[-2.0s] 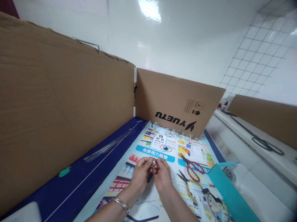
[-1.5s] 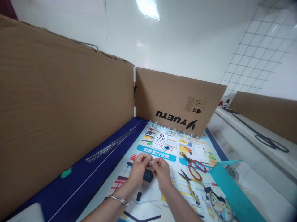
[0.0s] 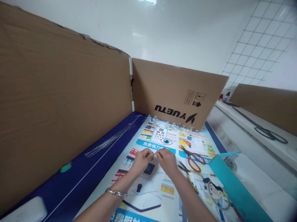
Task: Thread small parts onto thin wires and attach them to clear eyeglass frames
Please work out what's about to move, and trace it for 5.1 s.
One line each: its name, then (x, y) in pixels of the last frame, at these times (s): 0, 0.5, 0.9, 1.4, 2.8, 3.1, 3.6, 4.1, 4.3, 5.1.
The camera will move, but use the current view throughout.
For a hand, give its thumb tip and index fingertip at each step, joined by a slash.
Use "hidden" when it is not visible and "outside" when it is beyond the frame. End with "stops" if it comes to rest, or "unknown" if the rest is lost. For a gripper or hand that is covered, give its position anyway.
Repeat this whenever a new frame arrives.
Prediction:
thin wire with small clear piece: (155, 154) (156, 151) (160, 153) (154, 153) (156, 158) (154, 155) (153, 153) (158, 151) (157, 151) (154, 144)
left hand: (153, 154)/(153, 157) (151, 150)/(153, 151) (154, 153)/(155, 157) (150, 152)/(150, 155) (151, 160)/(152, 162) (144, 155)/(146, 154) (143, 153)/(144, 154) (139, 149)/(143, 149) (133, 147)/(137, 148) (135, 143)/(138, 146)
right hand: (158, 153)/(156, 154) (161, 151)/(160, 154) (167, 148)/(165, 151) (161, 153)/(159, 154) (161, 157)/(161, 157) (164, 155)/(163, 157) (163, 154)/(163, 155) (161, 151)/(160, 152) (160, 151)/(159, 152) (167, 148)/(164, 149)

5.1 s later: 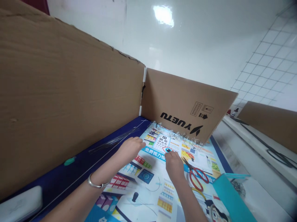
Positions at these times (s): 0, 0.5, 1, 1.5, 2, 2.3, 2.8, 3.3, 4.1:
thin wire with small clear piece: (157, 151) (166, 149) (163, 149) (163, 149) (162, 149) (163, 149) (163, 153) (162, 155) (162, 156)
left hand: (139, 147)/(142, 150) (150, 144)/(154, 146) (150, 145)/(153, 147) (149, 147)/(153, 147) (152, 145)/(155, 146) (155, 146)/(155, 147) (160, 148)/(158, 150) stops
right hand: (169, 157)/(166, 158) (179, 154)/(176, 154) (176, 156)/(172, 154) (175, 154)/(171, 152) (172, 152)/(172, 152) (173, 151)/(173, 152) (171, 151)/(172, 153) (170, 152)/(170, 154) (168, 153)/(169, 156)

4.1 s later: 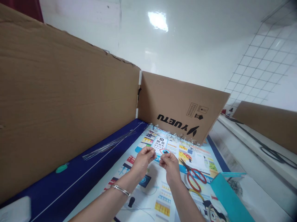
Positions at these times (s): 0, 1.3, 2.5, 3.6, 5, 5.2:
thin wire with small clear piece: (158, 158) (159, 155) (157, 157) (156, 157) (150, 159) (150, 160)
right hand: (164, 155)/(165, 157) (164, 156)/(164, 155) (165, 155)/(162, 156) (161, 157)/(158, 159) (154, 164)/(151, 160) (154, 164)/(150, 161)

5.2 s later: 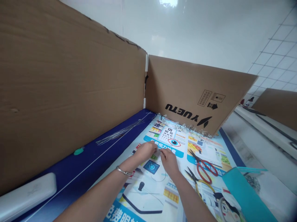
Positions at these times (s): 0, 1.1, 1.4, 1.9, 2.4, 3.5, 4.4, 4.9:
thin wire with small clear piece: (159, 149) (159, 149) (157, 152) (156, 153) (155, 155) (152, 156) (157, 154) (152, 152)
left hand: (155, 149)/(156, 152) (156, 149)/(157, 151) (155, 147)/(156, 150) (155, 148)/(155, 150) (151, 150)/(155, 143) (147, 160)/(151, 153) (147, 156)/(149, 154) (144, 150)/(146, 153)
right hand: (163, 154)/(159, 150) (162, 154)/(159, 152) (158, 157)/(157, 157) (158, 157)/(156, 158) (158, 157)/(157, 158) (158, 158)/(155, 157) (167, 152)/(167, 153) unknown

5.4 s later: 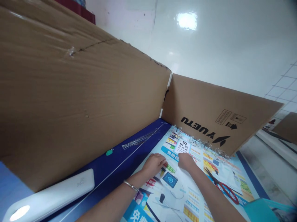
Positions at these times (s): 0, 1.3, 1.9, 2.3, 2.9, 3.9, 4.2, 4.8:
thin wire with small clear piece: (173, 162) (185, 170) (184, 170) stops
few straight silver wires: hidden hidden hidden hidden hidden hidden (139, 144) (119, 181)
right hand: (180, 159)/(180, 158) (189, 171)/(186, 171) (188, 172)/(185, 173) (187, 172)/(185, 173) stops

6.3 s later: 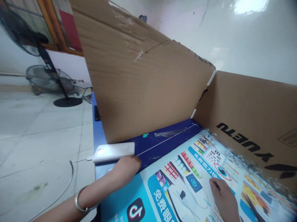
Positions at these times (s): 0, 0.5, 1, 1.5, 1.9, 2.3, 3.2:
few straight silver wires: (149, 160) (155, 156) (160, 156) (158, 157) (156, 156) (158, 152) (158, 153)
left hand: (134, 165)/(136, 167) (149, 154)/(149, 156) (157, 156)/(155, 156) (153, 154)/(153, 157) (152, 154)/(152, 155) (154, 151)/(153, 153) (155, 155)/(154, 151)

